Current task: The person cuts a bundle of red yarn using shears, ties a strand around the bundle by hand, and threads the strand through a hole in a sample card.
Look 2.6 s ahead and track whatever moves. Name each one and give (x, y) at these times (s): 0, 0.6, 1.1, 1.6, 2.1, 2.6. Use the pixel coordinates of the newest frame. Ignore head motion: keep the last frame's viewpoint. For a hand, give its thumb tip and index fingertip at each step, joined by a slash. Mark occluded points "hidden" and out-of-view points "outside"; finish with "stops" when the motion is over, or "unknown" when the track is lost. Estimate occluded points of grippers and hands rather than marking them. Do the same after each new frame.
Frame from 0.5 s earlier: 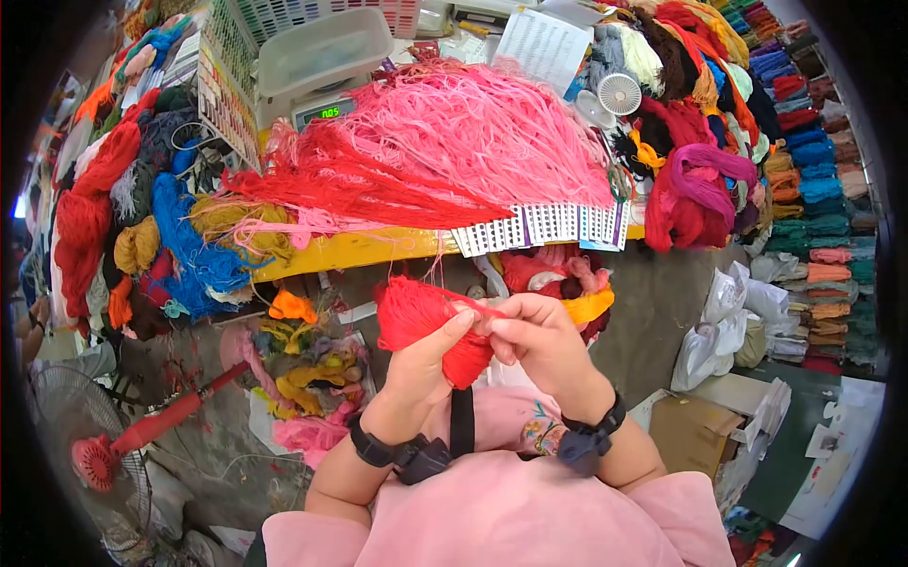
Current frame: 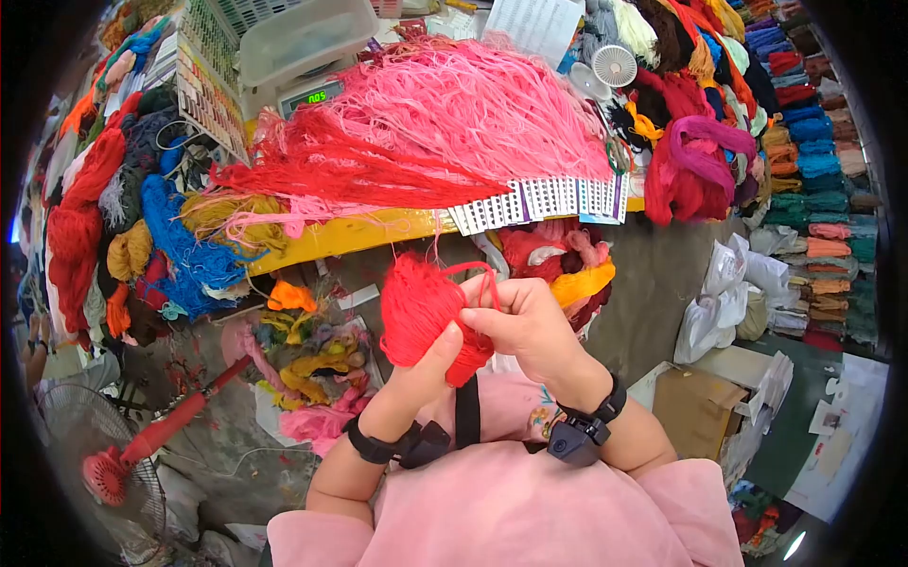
left hand: (449, 319)/(480, 279) (412, 296)/(474, 275) (426, 291)/(489, 277) (443, 293)/(491, 271) (433, 293)/(483, 272) (434, 290)/(488, 274)
right hand: (468, 305)/(459, 308) (501, 295)/(495, 297) (483, 324)/(472, 320) (483, 311)/(472, 314) stops

